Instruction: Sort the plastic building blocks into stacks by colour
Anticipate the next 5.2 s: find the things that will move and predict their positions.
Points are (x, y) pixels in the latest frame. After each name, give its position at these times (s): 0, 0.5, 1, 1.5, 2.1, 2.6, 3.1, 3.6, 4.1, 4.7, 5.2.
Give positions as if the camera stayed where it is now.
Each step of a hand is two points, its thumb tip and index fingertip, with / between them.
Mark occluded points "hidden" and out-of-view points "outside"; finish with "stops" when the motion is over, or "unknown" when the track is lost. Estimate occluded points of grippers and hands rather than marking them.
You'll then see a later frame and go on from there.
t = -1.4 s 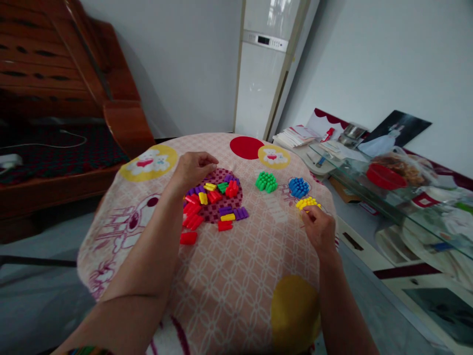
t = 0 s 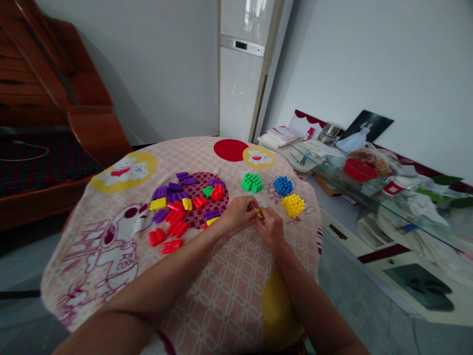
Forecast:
yellow block: (259, 212) (283, 207) (282, 208) hidden hidden hidden hidden hidden hidden hidden hidden
yellow block: (187, 204) (187, 204) (187, 204) (188, 206) (256, 208) (289, 189) hidden hidden hidden hidden hidden
yellow block: (157, 204) (157, 204) (157, 204) (157, 204) (157, 204) (157, 204) (157, 204) (157, 204) (156, 207) (236, 203) (253, 205)
left hand: (255, 212)/(258, 212) (250, 204)/(254, 202) (196, 187)/(199, 185) (190, 203)/(193, 201) (259, 203)/(254, 203) (248, 194)/(247, 193) (238, 184)/(235, 184) (190, 174)/(188, 171) (160, 208)/(160, 198) (235, 197)/(233, 196) (248, 204)/(255, 204)
right hand: (257, 215)/(254, 213) (284, 204)/(283, 207) (280, 206)/(280, 205) (271, 210)/(268, 211) (255, 214)/(255, 206) (292, 187)/(292, 187) (289, 192)/(288, 195) (289, 183)/(288, 190) (257, 209)/(257, 217) (241, 215)/(243, 210) (252, 211)/(252, 213)

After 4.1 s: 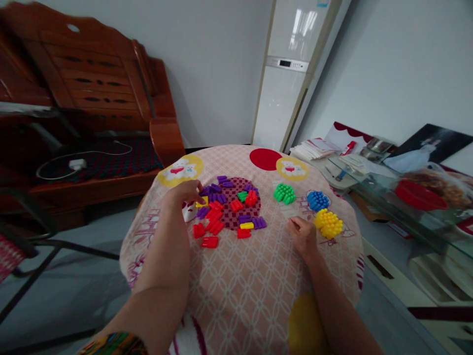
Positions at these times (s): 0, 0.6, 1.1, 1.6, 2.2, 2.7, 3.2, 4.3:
yellow block: (202, 202) (272, 210) (287, 216) (312, 210) (316, 212) (316, 214) (316, 214) hidden
yellow block: (247, 226) (247, 226) (247, 226) (247, 226) (247, 226) (245, 225) (307, 219) (317, 222)
left hand: (203, 204)/(203, 195) (269, 205)/(267, 203) (281, 214)/(287, 214) (282, 214)/(286, 212) (268, 198)/(271, 196) (250, 174)/(250, 172) (252, 176)/(252, 173) (266, 220)/(269, 220)
right hand: (289, 220)/(288, 228) (274, 223)/(275, 218) (283, 221)/(284, 223) (309, 215)/(309, 218) (314, 215)/(316, 219) (250, 229)/(245, 225) (310, 226)/(306, 225) (317, 228)/(319, 232)

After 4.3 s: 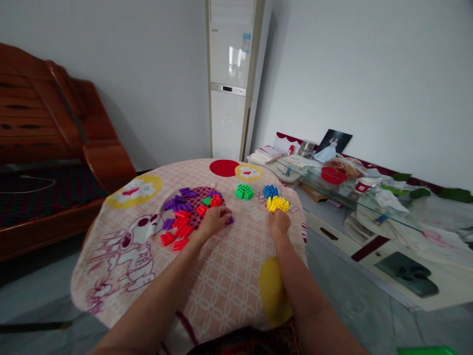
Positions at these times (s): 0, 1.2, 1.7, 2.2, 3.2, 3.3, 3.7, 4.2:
green block: (207, 201) (207, 201) (207, 201) (209, 200) (237, 196) (238, 196) (237, 197) hidden
left hand: (229, 216)/(232, 215) (220, 224)/(225, 219) (204, 218)/(211, 214) (206, 202)/(208, 200) (237, 201)/(238, 198) (238, 200)/(238, 197) (235, 201)/(236, 195) (238, 214)/(241, 207)
right hand: (272, 213)/(275, 216) (244, 219)/(242, 220) (246, 215)/(244, 218) stops

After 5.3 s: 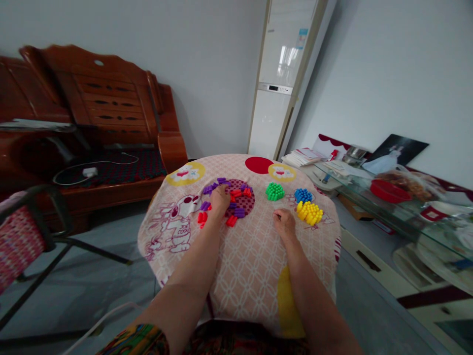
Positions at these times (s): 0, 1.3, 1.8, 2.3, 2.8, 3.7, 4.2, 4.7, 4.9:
red block: (248, 192) (272, 204) (276, 208) (275, 211) (283, 208) stops
purple block: (245, 186) (273, 197) (274, 203) (259, 198) hidden hidden hidden hidden hidden
red block: (236, 194) (236, 194) (236, 194) (236, 194) (236, 194) (243, 189) (273, 208) stops
left hand: (226, 193)/(228, 185) (269, 207)/(267, 205) (268, 211)/(274, 213) (264, 201)/(265, 200) (231, 194)/(233, 187) (241, 193)/(239, 186) (268, 206)/(270, 202) (275, 213)/(277, 205) (275, 212)/(277, 206)
right hand: (275, 215)/(272, 218) (276, 210)/(273, 208) (272, 212)/(272, 207) (273, 213)/(273, 210) (281, 211)/(281, 211) stops

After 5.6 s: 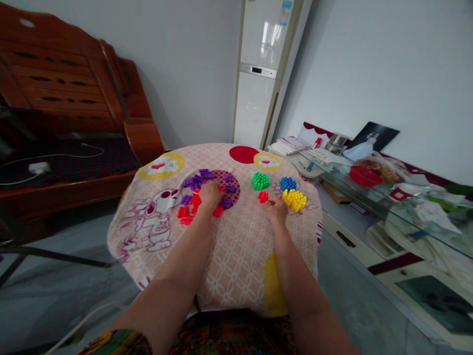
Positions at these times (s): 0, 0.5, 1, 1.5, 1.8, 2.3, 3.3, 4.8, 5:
red block: (220, 188) (236, 187) (255, 198) (258, 197) (259, 198) (258, 198) (258, 198) hidden hidden
red block: (199, 194) (199, 194) (199, 194) (199, 194) (199, 194) (217, 195) (251, 198) stops
left hand: (224, 190)/(219, 185) (235, 185)/(237, 182) (253, 199)/(258, 195) (254, 197)/(259, 192) (253, 196)/(257, 189) (202, 190)/(201, 185) (248, 197)/(252, 195) (254, 205)/(256, 195) (244, 199)/(247, 189)

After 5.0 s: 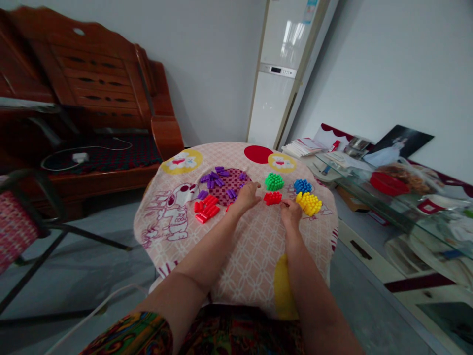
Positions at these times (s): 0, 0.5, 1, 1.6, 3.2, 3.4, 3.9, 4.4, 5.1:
small clump of red blocks: (211, 206) (211, 206) (234, 203) (262, 200) hidden (262, 186) (269, 193) stops
red block: (199, 207) (199, 207) (199, 207) (199, 207) (199, 207) (199, 207) (199, 207) (199, 207) (207, 200)
left hand: (258, 198)/(260, 188) (211, 202)/(215, 195) (236, 193)/(241, 189) (259, 191)/(258, 188) unknown
right hand: (283, 204)/(280, 202) (283, 204)/(279, 203) (283, 204)/(279, 203) (269, 202)/(270, 200) (283, 205)/(279, 198) stops

